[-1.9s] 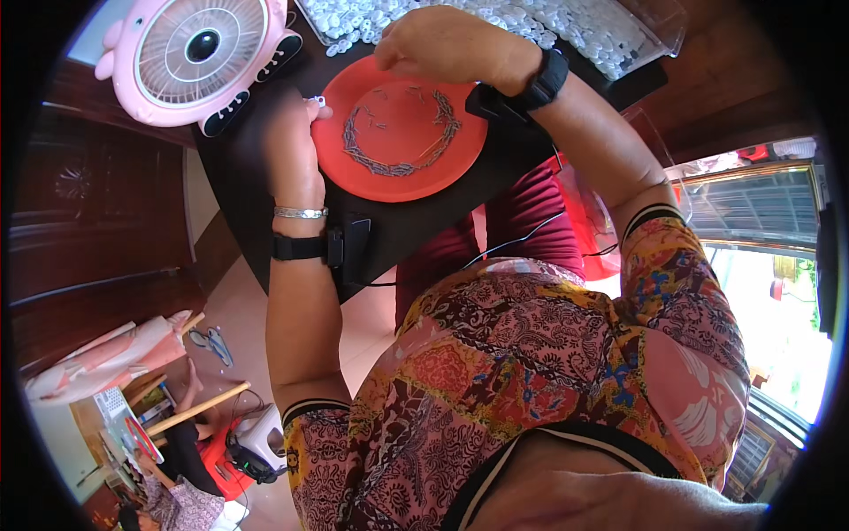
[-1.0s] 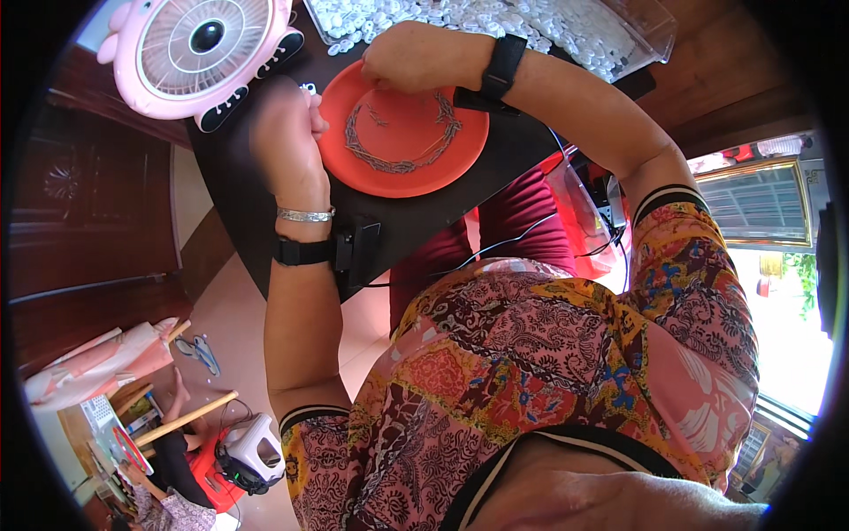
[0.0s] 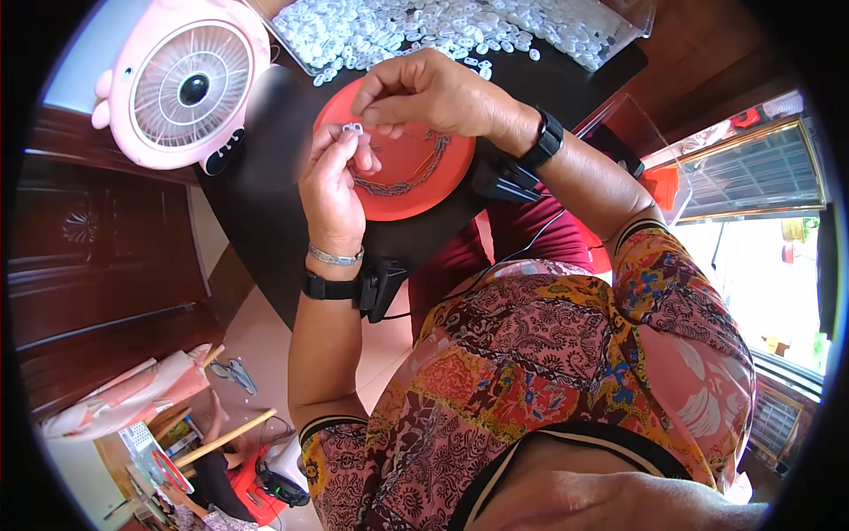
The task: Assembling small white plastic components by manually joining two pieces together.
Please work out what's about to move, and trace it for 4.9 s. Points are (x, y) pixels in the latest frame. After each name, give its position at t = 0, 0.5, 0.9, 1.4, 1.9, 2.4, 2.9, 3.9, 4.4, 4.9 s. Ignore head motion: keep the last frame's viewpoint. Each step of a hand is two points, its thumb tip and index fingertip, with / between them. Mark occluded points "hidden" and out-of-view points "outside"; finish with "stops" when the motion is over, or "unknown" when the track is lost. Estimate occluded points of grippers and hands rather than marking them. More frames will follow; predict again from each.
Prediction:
small white plastic base piece: (353, 129) (368, 140) (371, 143) (366, 142) (362, 141) (366, 142) (372, 141) (374, 144) (370, 144) (300, 136)
white oval plastic cap: hidden hidden hidden hidden hidden hidden (496, 45) (383, 130) (403, 162) (399, 145)
thin metal pin: (359, 119) (368, 134) (373, 137) (369, 135) (365, 134) (369, 133) (374, 132) (376, 136) (369, 135) (297, 128)
left hand: (347, 130)/(363, 138) (363, 145)/(367, 162) (368, 146)/(370, 161) (367, 147)/(374, 155) (355, 145)/(362, 157) (358, 144)/(366, 157) (368, 144)/(370, 160) (368, 147)/(378, 156) (355, 144)/(370, 155) (292, 139)/(306, 149)
right hand: (366, 119)/(360, 120) (370, 122)/(369, 132) (377, 130)/(379, 137) (374, 138)/(378, 132) (479, 23)/(478, 24) (526, 49)/(532, 48) (508, 47)/(507, 50) (393, 130)/(372, 120) (388, 137)/(382, 144) (422, 94)/(421, 81)

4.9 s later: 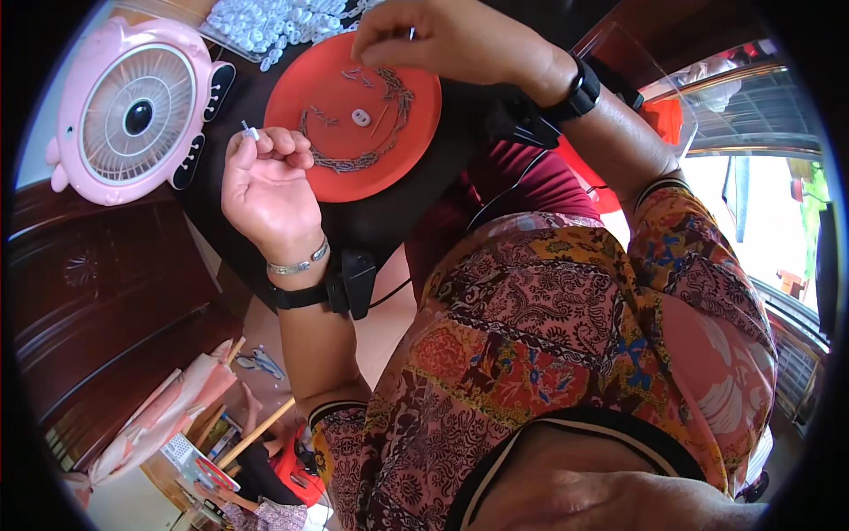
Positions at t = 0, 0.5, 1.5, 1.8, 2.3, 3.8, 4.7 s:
small white plastic base piece: (251, 134) (281, 121) (323, 123) (331, 125) (333, 123) (337, 138) (346, 135)
white oval plastic cap: (361, 118) (365, 112) (328, 99) (328, 99) (332, 107) (341, 132) (351, 129)
thin metal pin: (245, 126) (274, 113) (323, 114) (331, 115) hidden hidden hidden
left hand: (242, 140)/(260, 146) (269, 131)/(286, 136) (315, 127)/(330, 141) (325, 127)/(338, 138) (326, 126)/(338, 137) (315, 133)/(337, 153) (311, 139)/(335, 155)
right hand: (376, 55)/(373, 40) (366, 116)/(359, 100) (332, 93)/(326, 96) (332, 97)/(328, 95) (338, 105)/(333, 99) (349, 163)/(329, 129) (357, 169)/(334, 134)

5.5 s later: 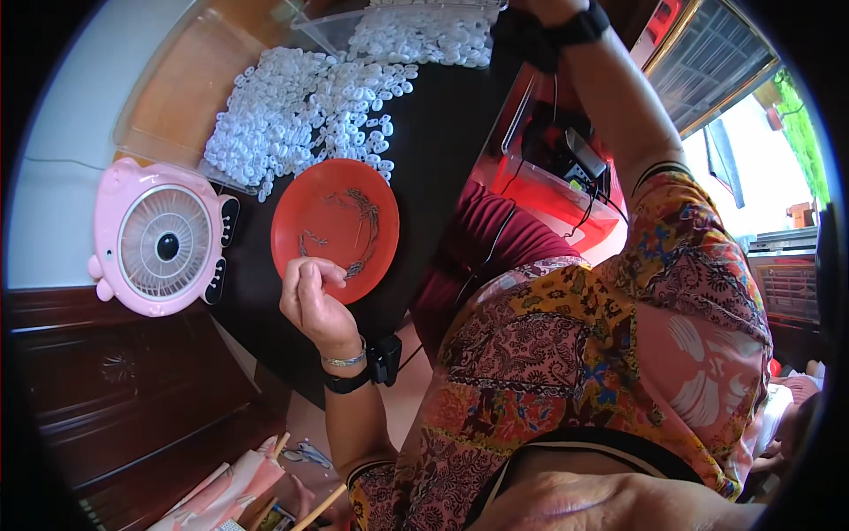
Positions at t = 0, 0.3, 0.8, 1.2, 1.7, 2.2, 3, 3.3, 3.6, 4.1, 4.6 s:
small white plastic base piece: hidden hidden hidden (352, 141) (308, 247) (272, 259) (279, 251) (294, 245) (316, 245) stops
left hand: (305, 266)/(328, 272) (305, 265)/(330, 272) (313, 258)/(336, 268) (305, 255)/(326, 257) (304, 245)/(322, 245) (271, 263)/(283, 265) (281, 255)/(291, 256) (293, 248)/(306, 253) (318, 247)/(328, 251) (319, 250)/(329, 258) (319, 248)/(330, 260)
right hand: outside (375, 30)/(364, 25) (385, 111)/(387, 109) (351, 141)/(347, 133) (306, 245)/(304, 231) (322, 221)/(316, 219) (322, 218)/(316, 213) (312, 201)/(300, 201) (313, 213)/(318, 214) (305, 237)/(316, 238) (312, 233)/(319, 231)

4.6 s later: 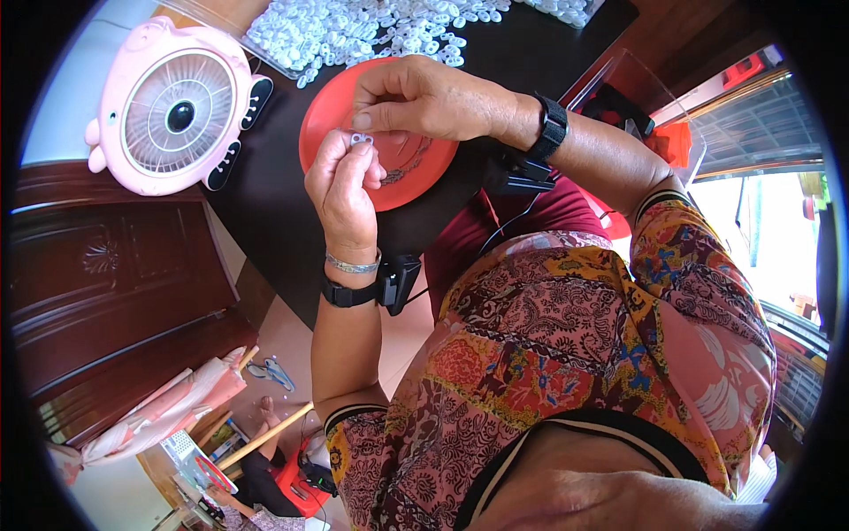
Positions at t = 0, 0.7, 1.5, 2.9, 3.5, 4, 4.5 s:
white oval plastic cap: hidden hidden hidden (381, 132) (365, 121) (362, 133) (364, 134)
right hand: (360, 123)/(365, 125) (367, 132)/(373, 128) (452, 40)/(458, 39) (394, 130)/(383, 128) (377, 114)/(369, 116) (375, 133)/(370, 130) (377, 155)/(372, 130)

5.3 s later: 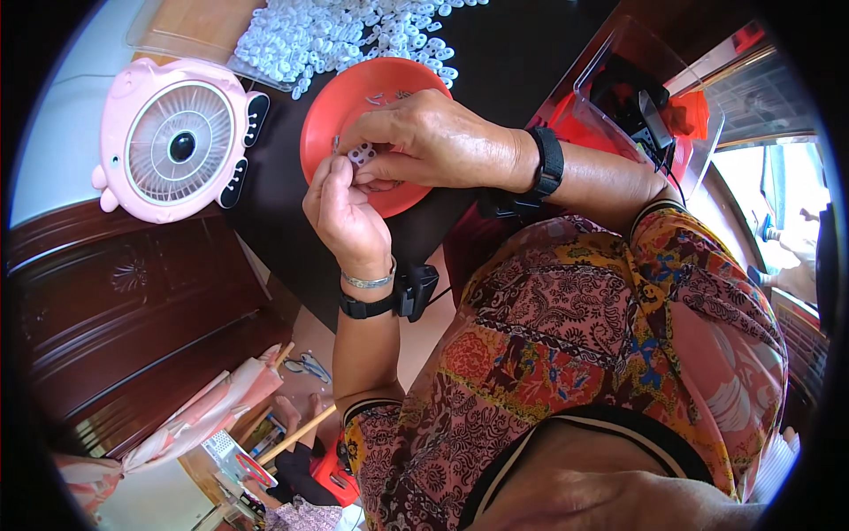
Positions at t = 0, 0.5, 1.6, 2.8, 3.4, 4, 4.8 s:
small white plastic base piece: hidden hidden hidden (384, 90) (343, 151) (327, 149) (345, 147)
left hand: (331, 162)/(361, 155) (336, 162)/(358, 157) (329, 161)/(357, 160) (346, 150)/(369, 148) (339, 153)/(357, 155) (326, 154)/(339, 157) (343, 150)/(354, 151)
right hand: (368, 176)/(348, 151) (371, 178)/(355, 155) outside (382, 89)/(376, 76) (339, 148)/(336, 141) (377, 90)/(377, 84) (359, 108)/(354, 107)

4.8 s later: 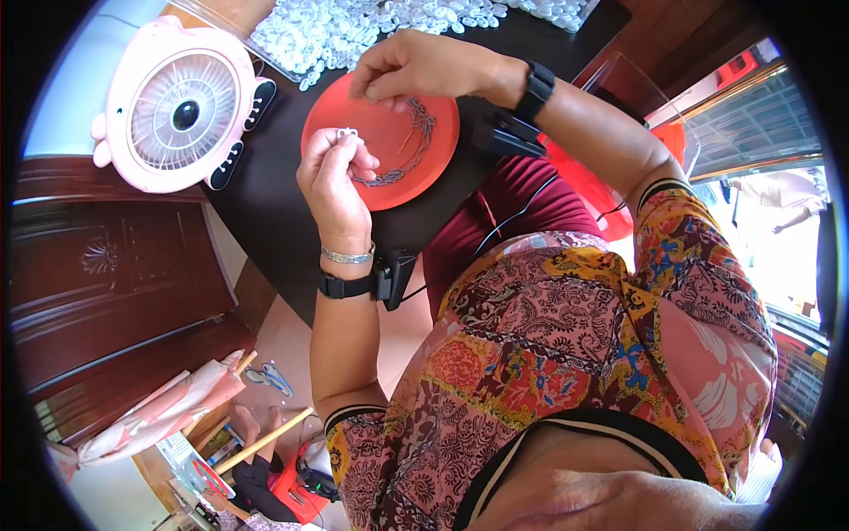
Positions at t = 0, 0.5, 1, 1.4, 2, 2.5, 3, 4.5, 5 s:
small white plastic base piece: (348, 134) (368, 140) (368, 141) (367, 144) (356, 143) (338, 142) (310, 139) (327, 132) (369, 138)
left hand: (345, 137)/(356, 140) (365, 144)/(376, 154) (365, 146)/(372, 161) (368, 147)/(378, 156) (354, 146)/(363, 157) (332, 145)/(342, 154) (307, 143)/(318, 146) (324, 137)/(336, 142) (367, 141)/(376, 147)
right hand: (368, 99)/(362, 99) (365, 119)/(372, 131) (366, 128)/(377, 134) (368, 133)/(380, 130) (400, 52)/(403, 51) (406, 63)/(405, 58) (362, 141)/(361, 135) (358, 111)/(360, 102) (377, 98)/(381, 108)

